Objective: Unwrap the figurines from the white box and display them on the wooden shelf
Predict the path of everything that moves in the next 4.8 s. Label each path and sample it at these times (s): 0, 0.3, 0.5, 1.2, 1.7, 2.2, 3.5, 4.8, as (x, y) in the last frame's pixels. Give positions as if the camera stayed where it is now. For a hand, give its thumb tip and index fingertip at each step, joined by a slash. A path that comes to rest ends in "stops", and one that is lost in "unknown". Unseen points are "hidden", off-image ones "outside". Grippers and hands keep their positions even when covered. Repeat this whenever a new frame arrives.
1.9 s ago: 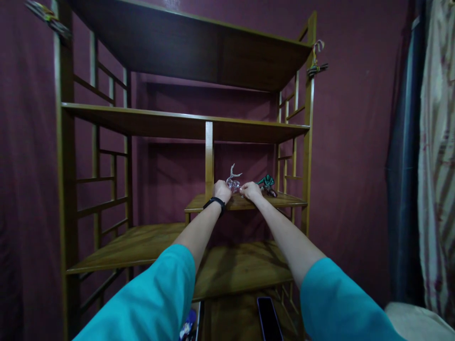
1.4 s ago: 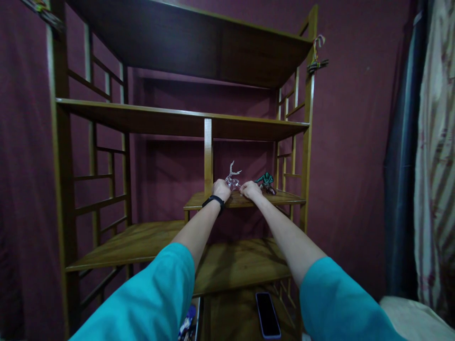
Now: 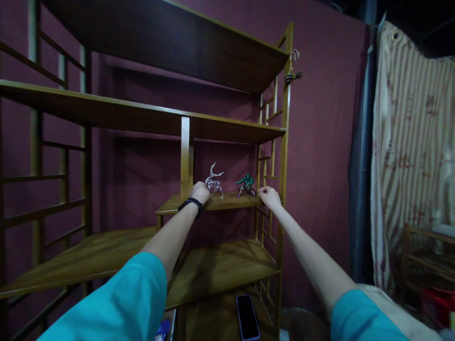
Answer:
left hand: (210, 193)/(209, 193) (210, 196)/(209, 194) (211, 195)/(209, 194) (210, 195)/(210, 193) (210, 194)/(210, 193) (213, 193)/(211, 192) outside outside
right hand: (260, 194)/(259, 193) (250, 195)/(253, 192) (251, 195)/(254, 193) (253, 195)/(258, 194) (259, 197)/(261, 191) (265, 215)/(263, 203) outside outside

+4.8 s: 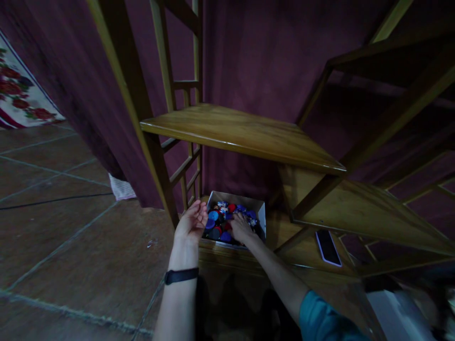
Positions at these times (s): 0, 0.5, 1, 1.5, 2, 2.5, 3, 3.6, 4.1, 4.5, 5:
right hand: (228, 230)/(227, 224) (234, 217)/(230, 217) (224, 225)/(218, 219) (223, 225)/(219, 224) (228, 223)/(223, 220) (226, 230)/(222, 227) (217, 234)/(217, 228) (224, 228)/(223, 225) (242, 217)/(240, 215) (237, 219)/(232, 218) (256, 237)/(247, 237)

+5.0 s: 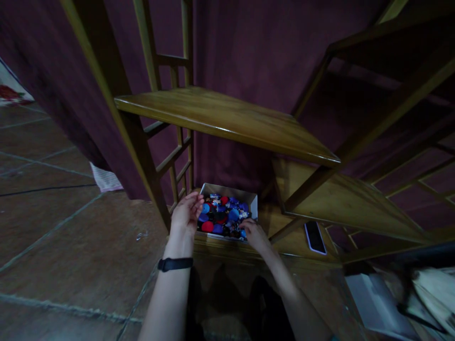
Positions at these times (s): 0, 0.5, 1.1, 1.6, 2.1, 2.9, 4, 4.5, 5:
small cartoon figurine with blue base: hidden hidden hidden hidden hidden (244, 214) (238, 216) (219, 204) (218, 202)
left hand: (197, 199)/(197, 194) (231, 217)/(230, 215) (228, 221)/(230, 218) (228, 219)/(231, 214) (210, 207)/(211, 203) (199, 197)/(198, 196) (240, 219)/(238, 214) (226, 207)/(221, 204) (224, 205)/(219, 201)
right hand: (248, 229)/(238, 229) (252, 235)/(241, 222) (254, 227)/(245, 224) (254, 225)/(246, 221) (249, 222)/(243, 219) (246, 223)/(243, 226) (243, 219)/(242, 213) (243, 211)/(240, 206) (237, 216)/(236, 211)

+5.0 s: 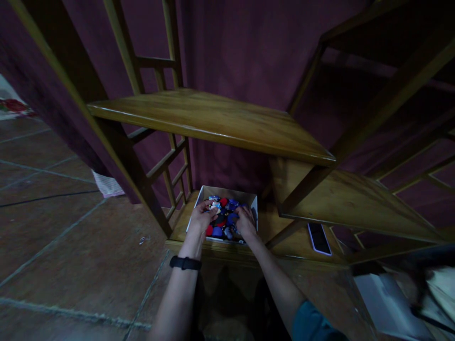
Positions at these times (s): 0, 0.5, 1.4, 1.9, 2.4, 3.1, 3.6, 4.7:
small cartoon figurine with blue base: (215, 206) (233, 217) (241, 217) (244, 215) (244, 216) (241, 216) (239, 218) (246, 239)
left hand: (221, 208)/(216, 204) (233, 213)/(228, 212) (239, 220)/(238, 212) (240, 219)/(235, 218) (239, 218)/(236, 217) (237, 218)/(233, 218) (235, 219)/(231, 219) (242, 241)/(238, 234)
right hand: (236, 218)/(235, 214) (240, 225)/(237, 223) (245, 219)/(245, 214) (246, 215)/(249, 211) (246, 215)/(249, 211) (243, 218)/(246, 212) (241, 219)/(244, 213) (250, 244)/(248, 232)

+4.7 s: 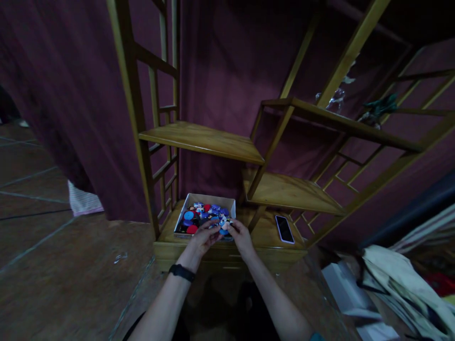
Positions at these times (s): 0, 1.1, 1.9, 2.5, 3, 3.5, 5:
small cartoon figurine with blue base: (225, 224) (282, 214) (262, 187) stops
left hand: (222, 227)/(219, 223) (282, 227)/(270, 208) (242, 224)/(237, 220) (206, 210)/(204, 207) (191, 206)/(191, 203) (197, 205)/(197, 202) (208, 211)/(206, 205)
right hand: (228, 226)/(226, 220) (287, 222)/(281, 213) (260, 189)/(260, 185) (268, 214)/(265, 206) (218, 220)/(214, 217) (219, 219)/(217, 217) (224, 221)/(224, 216)

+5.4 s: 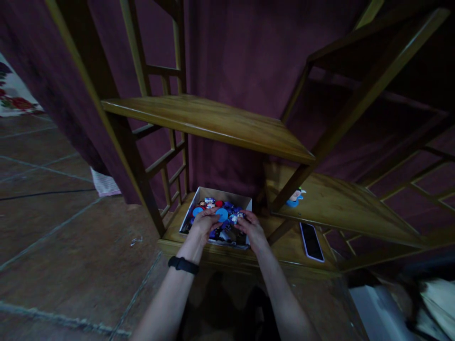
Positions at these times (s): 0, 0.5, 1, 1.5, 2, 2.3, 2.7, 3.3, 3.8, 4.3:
light blue round base: (222, 215) (195, 205) (185, 205) (189, 204) (191, 204) (192, 204) (188, 204) (188, 203) (184, 204) (179, 203)
left hand: (222, 216)/(221, 209) (194, 208)/(192, 200) (185, 208)/(183, 199) (188, 207)/(186, 199) (190, 207)/(188, 199) (192, 207)/(189, 200) (190, 206)/(186, 200) (191, 206)/(187, 200) (186, 206)/(182, 200) (181, 205)/(177, 198)
right hand: (240, 218)/(241, 213) (239, 226)/(235, 220) (229, 220)/(224, 220) (235, 217)/(233, 217) (232, 215)/(230, 213) (241, 215)/(238, 214) (237, 211)/(233, 209) (230, 214)/(231, 209) (220, 208)/(216, 204) (213, 214)/(210, 208)

